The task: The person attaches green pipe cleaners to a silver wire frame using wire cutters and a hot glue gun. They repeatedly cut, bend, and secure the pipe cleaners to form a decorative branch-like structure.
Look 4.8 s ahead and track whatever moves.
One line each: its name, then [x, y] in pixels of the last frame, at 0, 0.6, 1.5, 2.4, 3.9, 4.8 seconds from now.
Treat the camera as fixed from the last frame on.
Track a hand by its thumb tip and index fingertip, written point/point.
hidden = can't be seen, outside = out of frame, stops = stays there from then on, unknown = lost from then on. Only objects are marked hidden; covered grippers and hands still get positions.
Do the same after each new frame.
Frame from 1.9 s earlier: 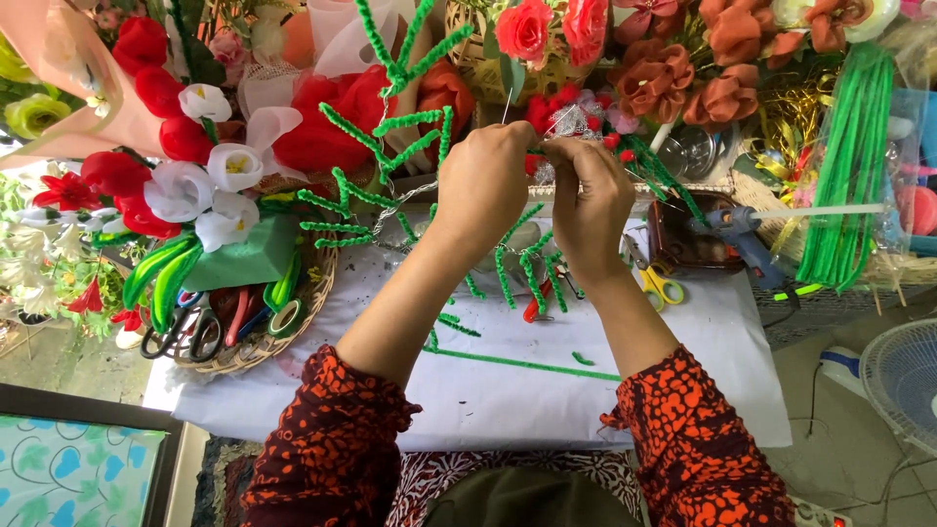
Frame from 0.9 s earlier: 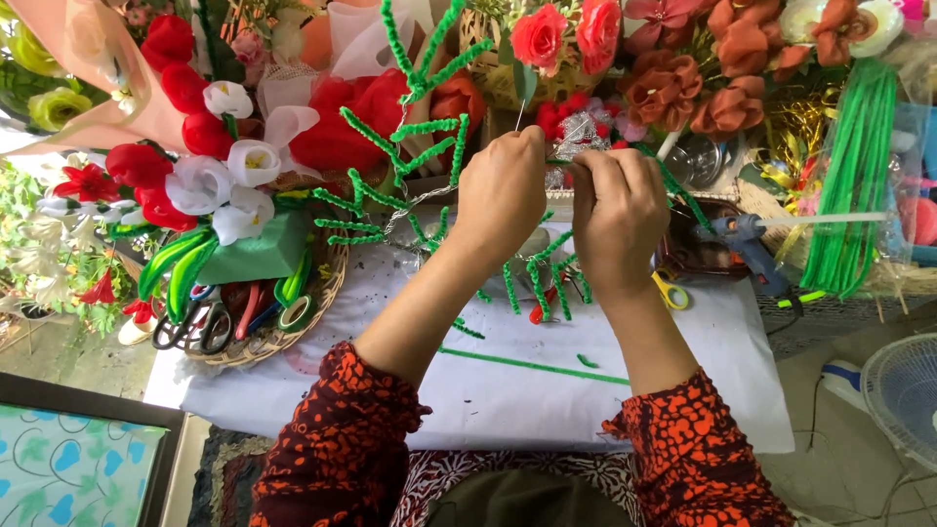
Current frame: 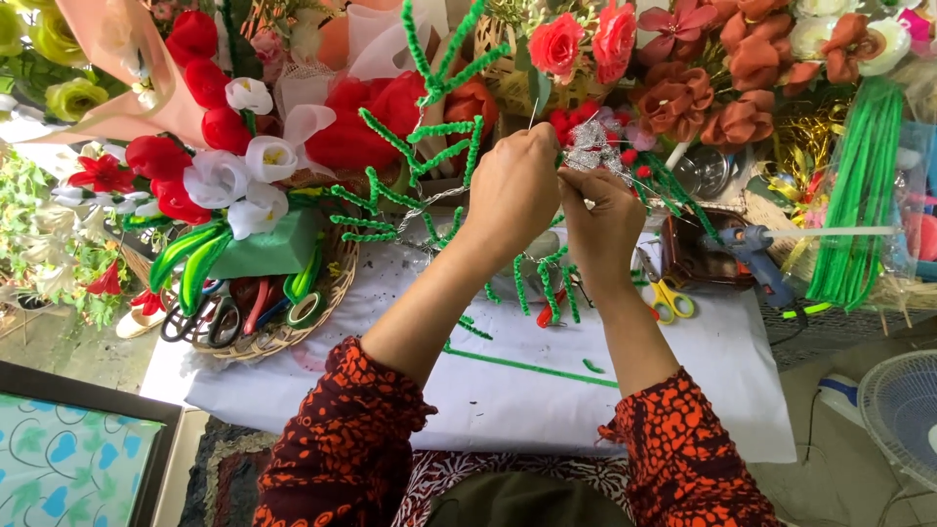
green pipe cleaner: [668, 184] [676, 191] [559, 163] [568, 170] [583, 148] [583, 148]
left hand: [542, 170]/[544, 161] [547, 165]/[552, 167] [548, 148]/[536, 149] stops
right hand: [557, 177]/[557, 172] [566, 157]/[571, 157] [549, 195]/[551, 181] [575, 187]/[575, 172] [597, 138]/[602, 137] [599, 134]/[608, 134]

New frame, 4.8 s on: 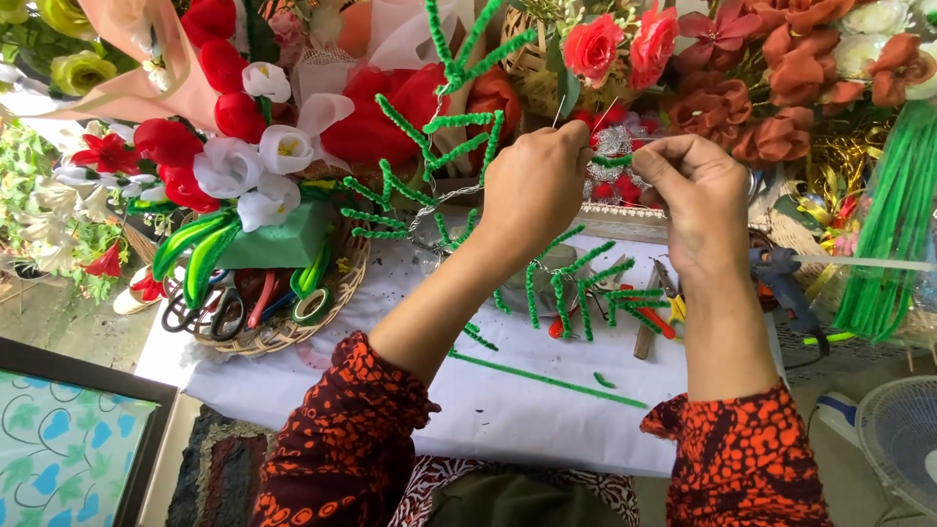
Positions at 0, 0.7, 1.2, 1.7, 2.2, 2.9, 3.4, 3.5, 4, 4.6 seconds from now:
right hand: [635, 149]/[644, 149] [622, 159]/[624, 158] [634, 171]/[634, 171] [624, 177]/[632, 173] [642, 166]/[643, 165] [617, 178]/[631, 160] [625, 164]/[626, 155] [633, 162]/[639, 146] [642, 166]/[627, 182] [629, 163]/[628, 170]

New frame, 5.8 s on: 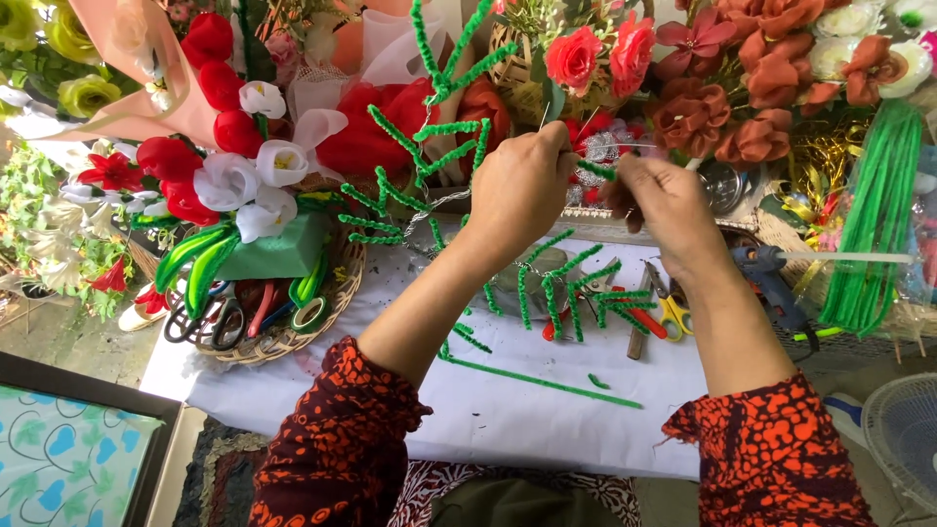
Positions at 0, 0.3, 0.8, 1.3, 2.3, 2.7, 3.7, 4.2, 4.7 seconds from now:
green pipe cleaner: [600, 170] [593, 174] [594, 174] [600, 173] [586, 167] [581, 170] [586, 185] stops
left hand: [567, 159]/[558, 160] [569, 165]/[556, 164] [547, 171]/[554, 175] [554, 171]/[562, 153] [555, 162]/[552, 160] [554, 174]/[556, 153] [379, 280]/[348, 268] [403, 267]/[403, 247] [424, 269]/[422, 246]
right hand: [622, 155]/[606, 188] [606, 167]/[601, 187] [607, 168]/[606, 189] [613, 168]/[611, 186] [605, 167]/[598, 179] [601, 170]/[589, 183] [603, 206]/[594, 188] [634, 309]/[634, 295] [548, 333]/[567, 305]

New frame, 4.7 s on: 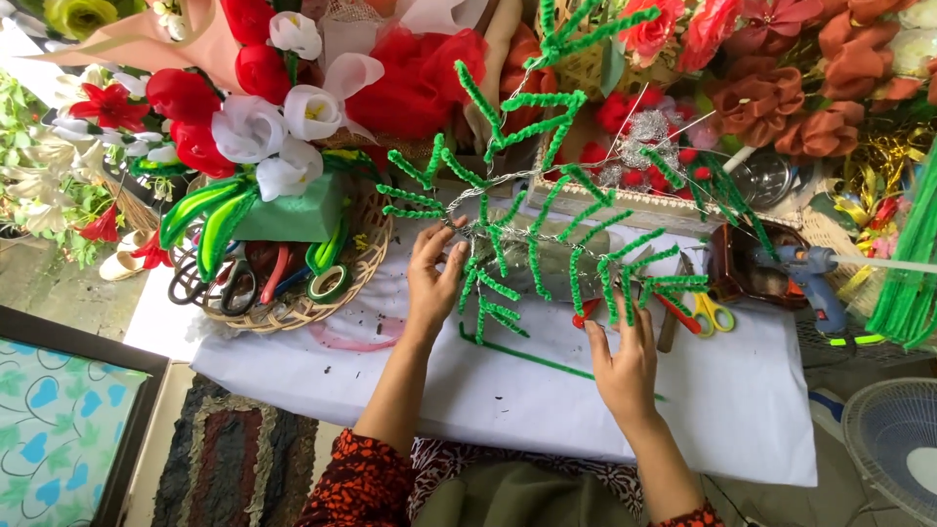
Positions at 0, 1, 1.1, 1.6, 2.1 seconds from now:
left hand: [462, 243]/[461, 218] [473, 251]/[473, 234] [472, 248]/[471, 226] [469, 252]/[466, 223] [463, 254]/[453, 228]
right hand: [592, 322]/[616, 294] [579, 305]/[610, 276] [570, 313]/[613, 282] [595, 316]/[610, 298] [608, 326]/[627, 314]

